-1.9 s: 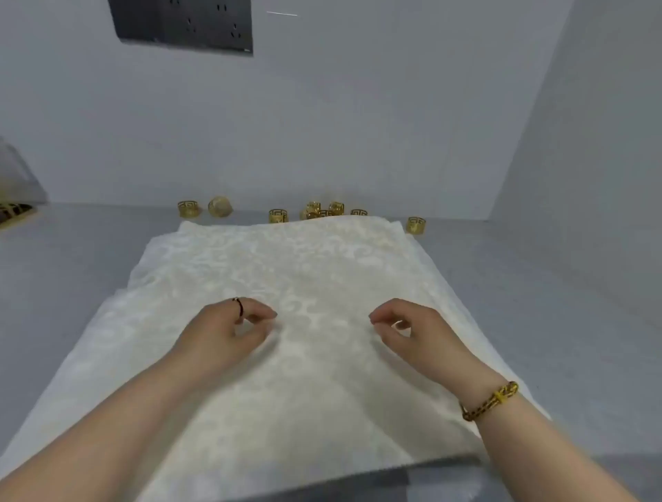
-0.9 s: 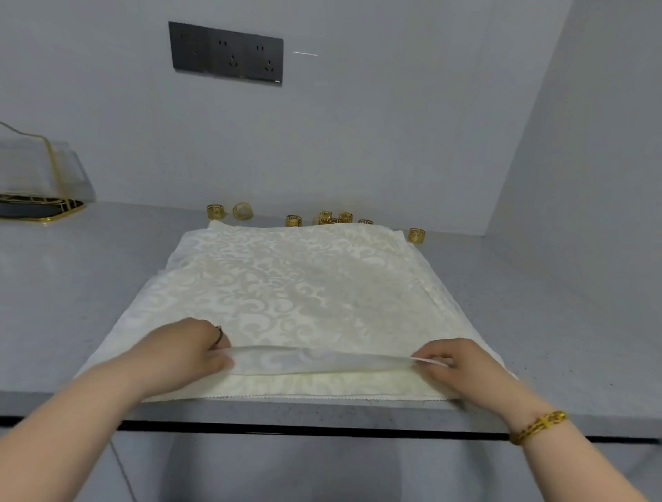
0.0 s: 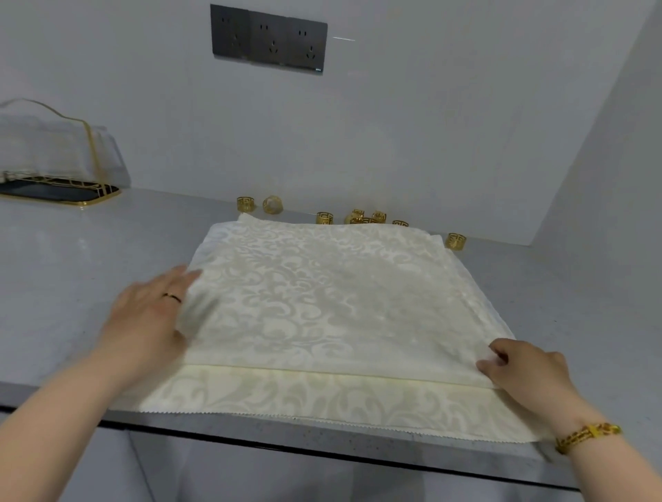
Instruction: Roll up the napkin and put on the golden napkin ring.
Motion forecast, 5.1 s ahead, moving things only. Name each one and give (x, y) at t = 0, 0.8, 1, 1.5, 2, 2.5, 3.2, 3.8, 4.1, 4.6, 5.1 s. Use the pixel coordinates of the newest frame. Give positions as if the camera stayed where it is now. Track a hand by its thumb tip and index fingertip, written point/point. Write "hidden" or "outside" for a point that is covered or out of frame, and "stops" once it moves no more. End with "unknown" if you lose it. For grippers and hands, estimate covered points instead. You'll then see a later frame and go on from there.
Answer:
white patterned napkin: (331, 295) (323, 300) (323, 301) (323, 300) (324, 297) (324, 296) (329, 311) (327, 308) (324, 303) (324, 297) (325, 294)
left hand: (186, 313)/(199, 255) (272, 395)/(277, 385) (277, 380)/(296, 372) (267, 367)/(264, 375) (254, 357)/(264, 373) (234, 362)/(239, 370) (238, 346)/(229, 362) (218, 362)/(231, 374) (236, 341)/(238, 340) (240, 320)/(244, 321) (247, 314)/(254, 307)
right hand: (477, 351)/(500, 367) (440, 345)/(435, 318) (335, 388)/(327, 367) (400, 367)/(388, 362) (397, 359)/(394, 372) (423, 374)/(414, 383) (443, 361)/(440, 374) (444, 387)/(436, 393) (430, 360)/(427, 364) (425, 340)/(417, 333) (418, 342)/(412, 332)

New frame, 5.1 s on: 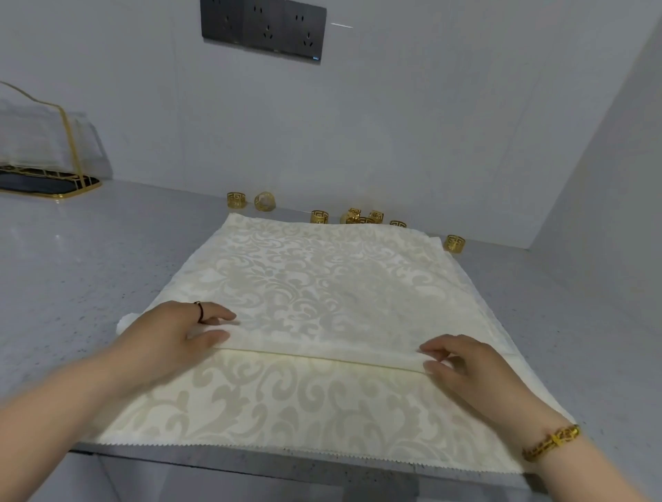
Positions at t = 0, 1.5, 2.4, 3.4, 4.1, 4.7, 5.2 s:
white patterned napkin: (321, 304) (324, 290) (318, 309) (315, 303) (299, 325) (304, 325) (296, 324)
left hand: (235, 325)/(242, 319) (254, 318)/(257, 304) (227, 322)/(241, 318) (274, 313)/(292, 293) (245, 313)/(271, 294) (284, 340)/(313, 316) (287, 337)/(314, 317)
right hand: (420, 357)/(414, 347) (415, 336)/(407, 339) (414, 340)/(404, 346) (403, 330)/(397, 325) (403, 353)/(404, 358) (434, 285)/(436, 306) (384, 334)/(379, 314)

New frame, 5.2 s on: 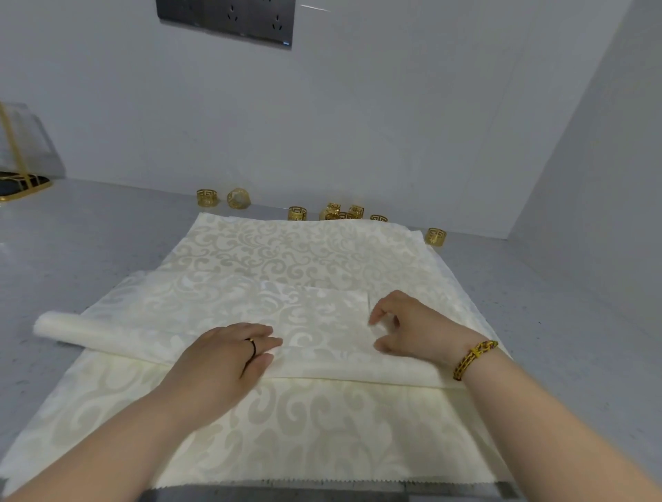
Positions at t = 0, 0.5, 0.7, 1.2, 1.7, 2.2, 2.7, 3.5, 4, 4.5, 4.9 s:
white patterned napkin: (274, 334) (276, 335) (278, 335) (280, 338) (317, 349) (318, 339) (323, 334) (324, 342) (321, 352) (322, 332) (317, 329)
left hand: (263, 353)/(293, 325) (261, 356)/(292, 326) (261, 357)/(291, 325) (268, 354)/(286, 324) (264, 385)/(280, 384) (271, 335)/(277, 327) (260, 324)/(269, 317) (254, 338)/(262, 345) (242, 352)/(262, 354) (264, 304)/(273, 297) (271, 302)/(278, 287)
right hand: (368, 339)/(363, 318) (396, 331)/(397, 332) (447, 307)/(440, 302) (381, 384)/(362, 375) (434, 379)/(413, 372) (418, 342)/(413, 331) (421, 349)/(410, 340) (421, 350)/(408, 346) (423, 352)/(409, 360) (403, 319)/(394, 315) (379, 321)/(360, 314)

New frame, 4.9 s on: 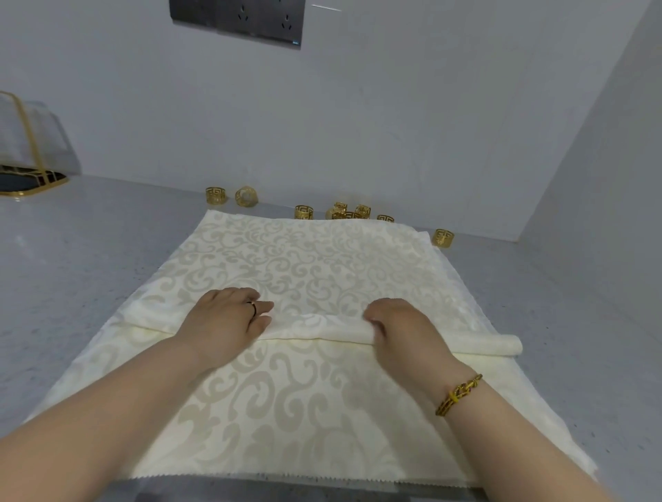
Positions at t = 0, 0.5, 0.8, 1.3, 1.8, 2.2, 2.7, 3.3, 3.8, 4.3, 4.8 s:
white patterned napkin: (319, 327) (312, 329) (307, 330) (316, 327) (355, 323) (377, 330) (400, 332) (391, 329) (344, 319) (364, 330) (367, 332)
left hand: (274, 299)/(281, 284) (254, 313)/(236, 302) (188, 332)/(172, 322) (251, 302)/(242, 307) (326, 285)/(329, 276) (353, 319)/(352, 281) (400, 326)/(411, 304) (378, 321)/(399, 298) (301, 329)/(299, 256) (363, 311)/(370, 290) (367, 324)/(364, 299)
right hand: (380, 321)/(361, 313) (290, 333)/(259, 311) (289, 334)/(258, 313) (287, 339)/(260, 316) (364, 327)/(354, 324) (392, 321)/(375, 316) (492, 334)/(511, 328) (409, 309)/(407, 295) (381, 323)/(349, 288) (379, 329)/(351, 306) (389, 340)/(375, 320)

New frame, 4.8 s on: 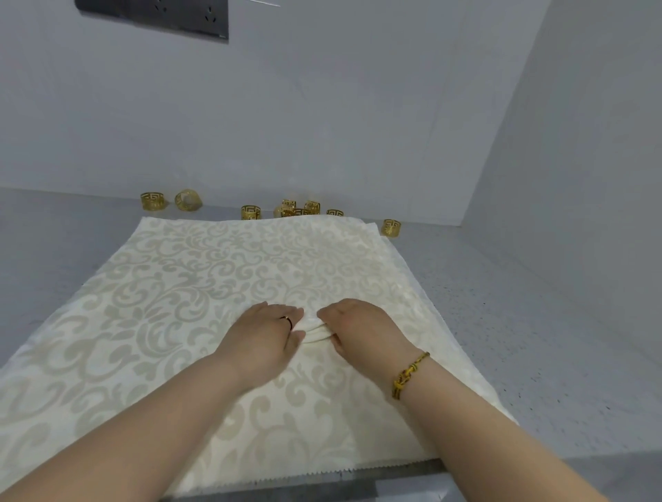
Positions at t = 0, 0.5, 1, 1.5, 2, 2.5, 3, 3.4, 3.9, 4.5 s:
white patterned napkin: (312, 327) (321, 307) (288, 283) (288, 284) (288, 280) (289, 304) (289, 315) (292, 321) (287, 313) (293, 301)
golden napkin ring: (391, 228) (391, 228) (391, 228) (390, 220) (358, 253) (339, 271) (322, 280) (329, 296) (321, 301) (294, 301)
left hand: (310, 320)/(308, 295) (321, 292)/(322, 281) (301, 265)/(306, 265) (302, 266)/(307, 258) (300, 257)/(299, 257) (306, 274)/(311, 256) (303, 290)/(323, 285) (310, 296)/(325, 288) (342, 305)/(341, 268) (318, 306)/(317, 265)
right hand: (334, 332)/(320, 315) (336, 301)/(321, 289) (399, 231)/(400, 219) (394, 223)/(392, 231) (357, 254)/(361, 254) (337, 273)/(343, 268) (334, 272)/(317, 272) (321, 300)/(317, 301) (322, 297)/(315, 298) (331, 289)/(329, 290)

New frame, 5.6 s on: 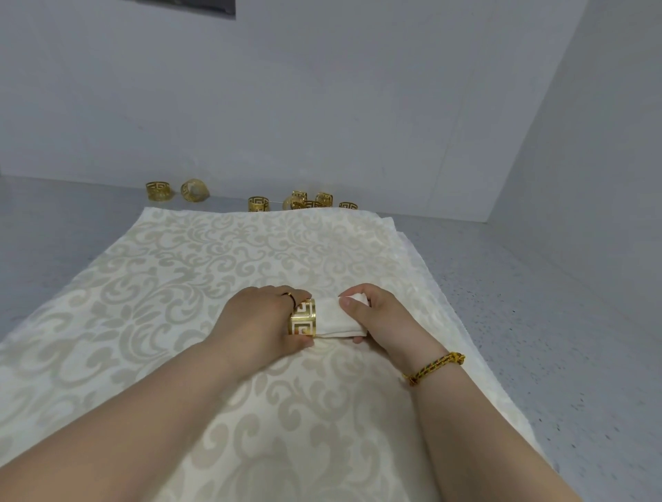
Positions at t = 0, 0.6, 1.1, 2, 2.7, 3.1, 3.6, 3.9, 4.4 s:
white patterned napkin: (302, 318) (304, 314) (325, 276) (464, 206) (463, 216) stops
golden napkin ring: (302, 318) (304, 314) (327, 275) (466, 207) (465, 216) stops
left hand: (324, 322)/(326, 275) (258, 322)/(258, 286) (283, 288)/(277, 245) (448, 208)/(434, 194) (445, 218)/(436, 210) (448, 219)/(432, 204) (431, 221)/(434, 216) (369, 261)/(386, 254) (305, 379)/(310, 360)
right hand: (337, 295)/(336, 301) (343, 324)/(348, 285) (372, 280)/(375, 274) (493, 218)/(488, 218) (485, 220)/(489, 221) (489, 222)/(490, 215) (472, 226)/(459, 226) (397, 263)/(387, 265) (363, 386)/(359, 347)

